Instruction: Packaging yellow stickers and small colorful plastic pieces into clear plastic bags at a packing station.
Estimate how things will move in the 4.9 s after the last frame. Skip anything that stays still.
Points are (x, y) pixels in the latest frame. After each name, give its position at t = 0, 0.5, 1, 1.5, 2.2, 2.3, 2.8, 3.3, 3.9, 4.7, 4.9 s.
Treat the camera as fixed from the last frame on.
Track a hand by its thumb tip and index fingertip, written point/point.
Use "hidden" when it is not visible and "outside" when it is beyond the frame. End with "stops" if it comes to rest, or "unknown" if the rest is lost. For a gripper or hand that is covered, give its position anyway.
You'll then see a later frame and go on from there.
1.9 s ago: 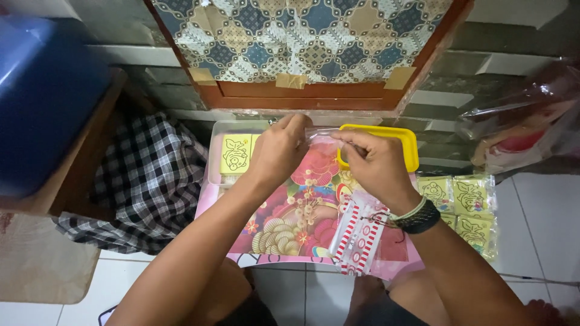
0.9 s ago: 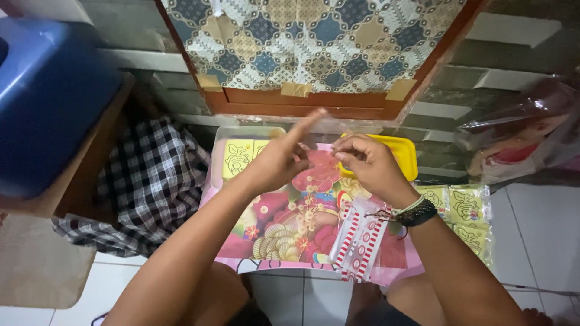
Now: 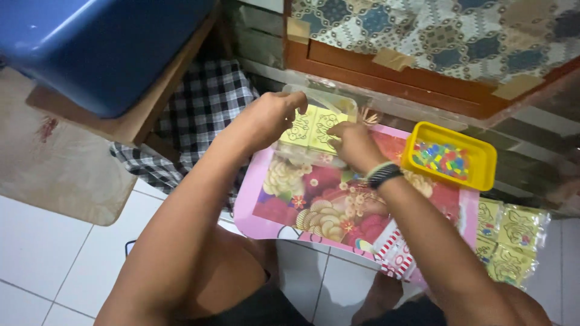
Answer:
yellow fish sticker card: (326, 129) (318, 128) (364, 114) (483, 112) (463, 130) (466, 129) (437, 152) (429, 165) (428, 158) (419, 131) (427, 123)
small clear plastic bag: (304, 118) (282, 119) (299, 119) (368, 131) (398, 146) (399, 146) (394, 152) (404, 161) (416, 159) (428, 127) (438, 121)
left hand: (288, 126)/(304, 108) (268, 126)/(284, 106) (286, 125)/(298, 107) (345, 143)/(363, 129) (385, 160)/(397, 145) (387, 160)/(399, 146) (384, 157)/(420, 115) (388, 161)/(408, 144) (400, 170)/(412, 142) (388, 146)/(391, 116) (404, 133)/(404, 118)
right hand: (334, 145)/(329, 136) (325, 144)/(326, 143) (381, 123)/(378, 118) (513, 124)/(529, 112) (492, 135)/(501, 134) (494, 134)/(504, 134) (464, 148)/(469, 146) (444, 155)/(446, 155) (448, 143)/(452, 138) (459, 139)/(460, 144) (465, 129)/(462, 141)

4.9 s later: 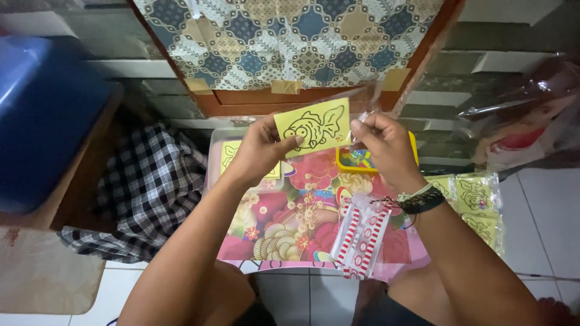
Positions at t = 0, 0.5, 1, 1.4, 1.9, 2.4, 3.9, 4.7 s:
yellow fish sticker card: (314, 128) (313, 122) (303, 123) (300, 118) (296, 116) (307, 131) (319, 140) (311, 127)
small clear plastic bag: (328, 122) (328, 117) (320, 118) (317, 113) (312, 110) (325, 128) (331, 140) (328, 124)
strip of colorful plastic pieces: hidden hidden hidden (377, 155) (400, 115) (391, 113) (366, 138) (359, 132)
left hand: (304, 140)/(300, 127) (298, 133)/(298, 117) (286, 134)/(288, 116) (281, 129)/(284, 114) (280, 130)/(280, 112) (292, 142)/(295, 125) (298, 150)/(300, 137) (297, 139)/(298, 126)
right hand: (352, 123)/(355, 133) (356, 123)/(362, 135) (374, 165)/(386, 158) (385, 164)/(378, 153) (403, 117)/(399, 114) (390, 118)/(391, 105) (362, 143)/(359, 132) (369, 134)/(370, 127)

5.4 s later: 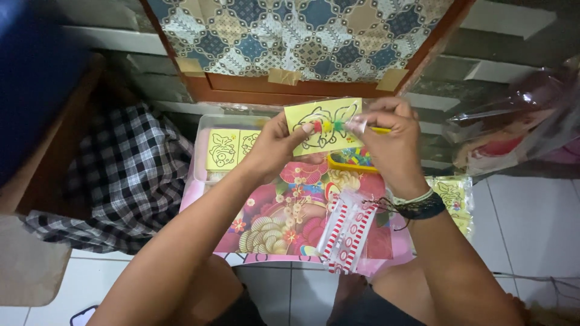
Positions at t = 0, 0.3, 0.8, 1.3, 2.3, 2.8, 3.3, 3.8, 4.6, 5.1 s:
yellow fish sticker card: (324, 126) (314, 121) (317, 122) (287, 104) (228, 95) (234, 88) (279, 104) (313, 128) (314, 134) (318, 136)
small clear plastic bag: (333, 125) (325, 119) (328, 121) (304, 103) (241, 93) (250, 85) (297, 103) (326, 130) (326, 135) (327, 138)
strip of colorful plastic pieces: (330, 126) (315, 123) (307, 131) (278, 118) (220, 111) (226, 105) (270, 117) (299, 138) (299, 145) (303, 149)
thin wooden stick: hidden hidden hidden hidden hidden (300, 117) (343, 103) (340, 129) (322, 135) (310, 136)
left hand: (311, 125)/(313, 119) (309, 125)/(304, 115) (311, 122)/(305, 115) (278, 108)/(273, 99) (216, 102)/(213, 91) (225, 95)/(222, 84) (273, 106)/(268, 97) (301, 130)/(299, 122) (303, 135)/(301, 126) (311, 134)/(309, 129)
right hand: (347, 124)/(353, 116) (356, 110)/(344, 100) (338, 134)/(328, 128) (344, 115)/(347, 129) (286, 120)/(292, 123) (309, 110)/(310, 101) (356, 106)/(360, 98) (356, 133)/(358, 122) (332, 142)/(335, 134) (320, 141)/(323, 130)

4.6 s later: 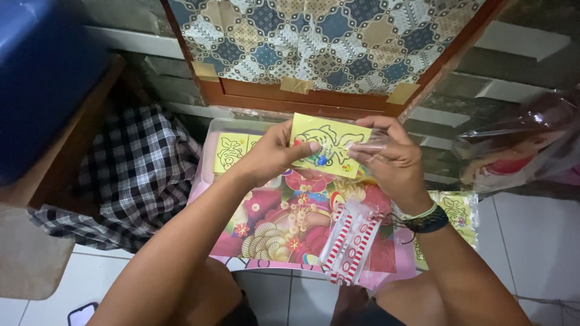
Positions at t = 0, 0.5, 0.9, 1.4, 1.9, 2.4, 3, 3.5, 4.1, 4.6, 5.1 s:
yellow fish sticker card: (329, 146) (333, 148) (317, 125) (325, 113) (319, 159) (326, 162) (333, 161) (324, 163) (330, 156) (328, 148) (326, 152)
small clear plastic bag: (341, 148) (342, 150) (333, 124) (341, 106) (326, 147) (330, 149) (337, 147) (330, 145) (333, 141) (330, 146) (326, 152)
strip of colorful plastic pieces: (314, 156) (317, 160) (307, 140) (317, 136) (329, 170) (338, 174) (343, 175) (333, 177) (340, 167) (365, 158) (341, 166)
thin wooden stick: (337, 148) (325, 148) hidden hidden hidden hidden hidden hidden hidden hidden hidden
left hand: (318, 146)/(316, 137) (326, 146)/(323, 141) (312, 124)/(306, 119) (305, 122)/(299, 118) (324, 138)/(321, 123) (324, 133)/(322, 144) (324, 145)/(335, 129) (323, 139)/(331, 125) (326, 149)/(332, 128) (310, 148)/(315, 143) (315, 139)/(313, 133)
right hand: (347, 155)/(351, 147) (336, 153)/(339, 143) (365, 140)/(357, 132) (369, 132)/(381, 120) (346, 149)/(348, 148) (353, 141)/(351, 150) (366, 134)/(358, 143) (358, 140)/(354, 149) (346, 150)/(350, 135) (343, 156)/(349, 153) (352, 149)/(354, 145)

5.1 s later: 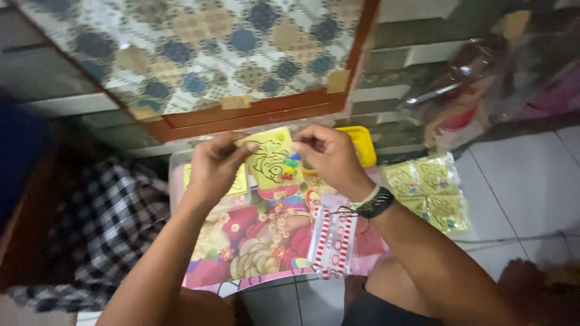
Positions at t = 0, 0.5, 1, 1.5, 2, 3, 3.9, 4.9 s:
yellow fish sticker card: (274, 158) (384, 166) (456, 221) (422, 229) (408, 206) (404, 176) stops
small clear plastic bag: (274, 158) (384, 166) (456, 221) (422, 229) (408, 206) (404, 176) stops
strip of colorful plastic pieces: (290, 168) (394, 176) (458, 234) (424, 240) (411, 215) (412, 181) (413, 185) (413, 185)
small clear plastic bag: hidden hidden hidden hidden hidden hidden (342, 231) (306, 193)
left hand: (257, 149)/(254, 144) (271, 162)/(271, 162) (249, 183)/(250, 179) (254, 187)/(256, 184) (261, 189)/(263, 187) (251, 194)/(255, 185) (266, 200)/(274, 188) (301, 208)/(296, 160)
right hand: (294, 149)/(294, 145) (408, 163)/(407, 157) (476, 224)/(477, 221) (434, 228)/(435, 224) (422, 205)/(420, 202) (420, 183)/(418, 184) (339, 205)/(341, 195) (308, 181)/(306, 184)

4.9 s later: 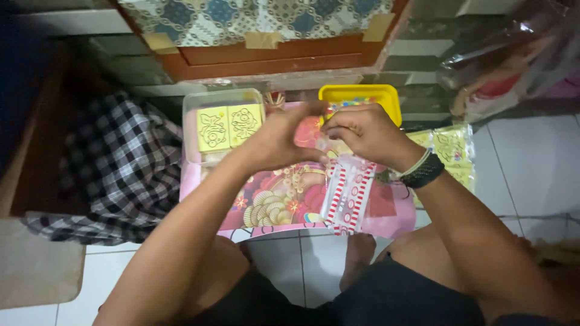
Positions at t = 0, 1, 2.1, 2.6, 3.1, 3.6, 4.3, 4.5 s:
small clear plastic bag: (328, 143) (272, 100) (283, 115) (220, 108) (157, 123) (171, 116) (256, 97) (282, 97)
yellow fish sticker card: (246, 124) (246, 124) (246, 124) (246, 124) (246, 124) (237, 120) (331, 49) (331, 53)
left hand: (322, 158)/(321, 106) (255, 100)/(255, 88) (278, 134)/(293, 95) (203, 128)/(210, 125) (151, 138)/(159, 134) (166, 128)/(166, 125) (244, 113)/(249, 97) (269, 116)/(273, 104)
right hand: (330, 131)/(328, 134) (293, 114)/(282, 114) (289, 125)/(290, 122) (249, 114)/(244, 110) (254, 139)/(245, 129) (252, 109)/(253, 110) (359, 54)/(370, 45) (358, 58)/(365, 45)

